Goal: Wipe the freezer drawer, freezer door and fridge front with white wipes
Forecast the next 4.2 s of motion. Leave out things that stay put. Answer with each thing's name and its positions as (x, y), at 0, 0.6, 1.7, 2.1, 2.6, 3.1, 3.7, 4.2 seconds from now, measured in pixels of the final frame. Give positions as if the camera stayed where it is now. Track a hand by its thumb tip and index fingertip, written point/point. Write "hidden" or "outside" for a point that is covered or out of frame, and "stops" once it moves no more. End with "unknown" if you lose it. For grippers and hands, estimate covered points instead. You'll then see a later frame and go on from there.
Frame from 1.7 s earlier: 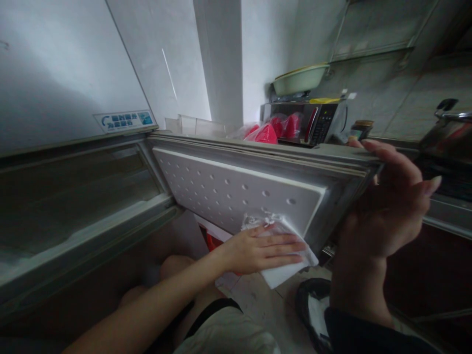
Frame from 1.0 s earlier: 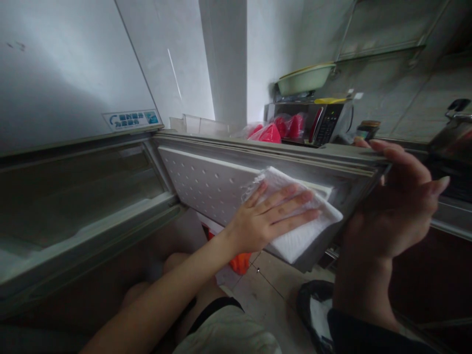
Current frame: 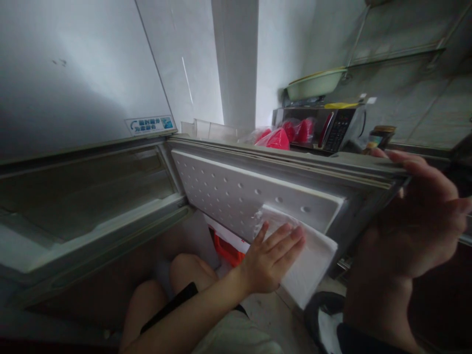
white wipe: (299, 251) (309, 227) (308, 241) (308, 246) (254, 213) (219, 192) (252, 229) (185, 192)
left hand: (283, 259)/(306, 240) (307, 238)/(335, 219) unknown

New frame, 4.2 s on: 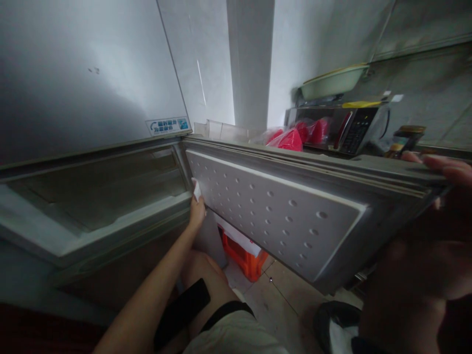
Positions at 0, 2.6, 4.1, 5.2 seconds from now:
white wipe: (197, 191) outside hidden (122, 246)
silver freezer door with dimpled white lining: (268, 208) hidden (119, 204) (111, 195)
left hand: (204, 196)/(201, 185) outside unknown

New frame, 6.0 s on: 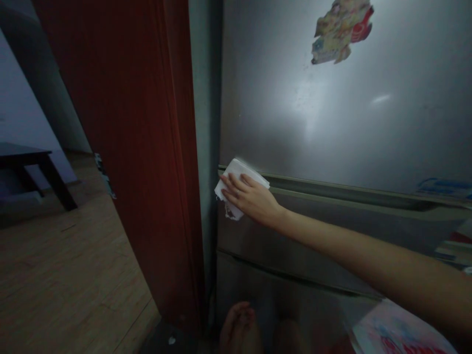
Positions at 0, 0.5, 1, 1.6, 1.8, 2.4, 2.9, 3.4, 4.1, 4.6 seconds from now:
white wipe: (240, 186) (231, 194) (227, 239) (229, 208) (228, 238) (236, 191) (231, 240) (238, 190) (240, 234) (240, 218)
left hand: (245, 313)/(246, 307) (245, 313)/(246, 310) (246, 320)/(247, 315) (250, 323)/(252, 319) (247, 323)/(249, 318) (253, 324)/(256, 320) (250, 326)/(252, 322) (255, 330)/(258, 325) (252, 330)/(256, 325) (247, 324)/(248, 315)
right hand: (234, 198)/(220, 193) (222, 206)/(217, 200) (221, 253)/(216, 244) (221, 220)/(214, 209) (222, 250)/(215, 239) (228, 205)/(220, 198) (227, 255)/(217, 245) (232, 205)/(222, 198) (236, 247)/(228, 240) (235, 231)/(224, 221)

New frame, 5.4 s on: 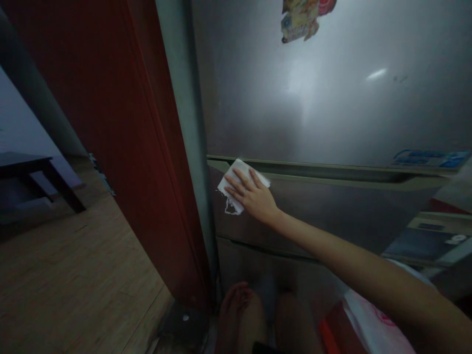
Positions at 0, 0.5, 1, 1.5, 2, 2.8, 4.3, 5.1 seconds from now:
white wipe: (242, 184) (246, 236) (252, 185) (253, 237) (259, 189) (248, 213) (263, 228) (264, 240)
left hand: (240, 291)/(244, 287) (241, 294)/(245, 290) (247, 294)/(249, 291) (250, 298)/(251, 294) (252, 298)/(254, 295) (250, 297)/(252, 294) (251, 300)/(251, 295) (253, 300)/(253, 296)
right hand: (236, 198)/(224, 189) (244, 245)/(235, 238) (245, 199)/(233, 191) (250, 246)/(242, 240) (256, 198)/(240, 188) (252, 217)/(241, 208) (260, 233)/(252, 226) (261, 247)/(253, 237)

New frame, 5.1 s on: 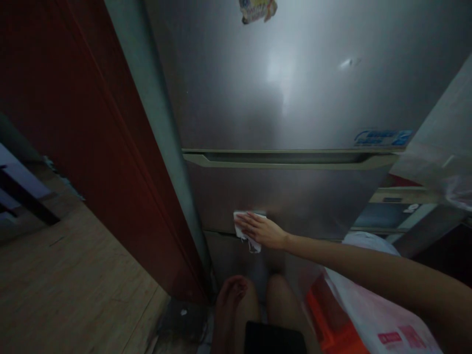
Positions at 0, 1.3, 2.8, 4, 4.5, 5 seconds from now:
white wipe: (249, 228) (244, 206) (263, 231) (272, 212) (266, 207) (277, 222)
left hand: (241, 285)/(241, 281) (245, 284)/(247, 282) (249, 284)/(251, 283) (255, 288)/(255, 284) stops
right hand: (246, 235)/(238, 227) (241, 218)/(230, 210) (262, 239)/(253, 233) (269, 223)/(262, 216) (265, 219)/(252, 209) (274, 230)/(266, 223)

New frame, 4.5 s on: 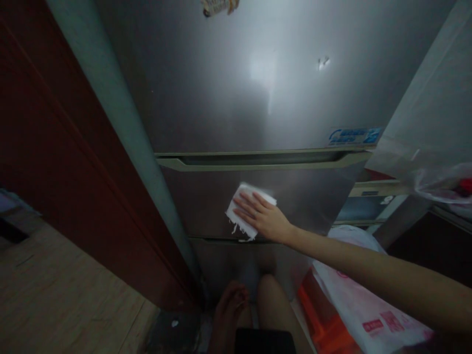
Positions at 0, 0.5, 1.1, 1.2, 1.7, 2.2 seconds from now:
white wipe: (249, 209) (262, 225) (261, 191) (259, 191) (261, 203) (261, 195)
right hand: (249, 222)/(235, 213) (259, 233)/(251, 226) (265, 196)/(256, 193) (265, 196)/(258, 193) (271, 208)/(256, 202) (264, 204)/(253, 199)

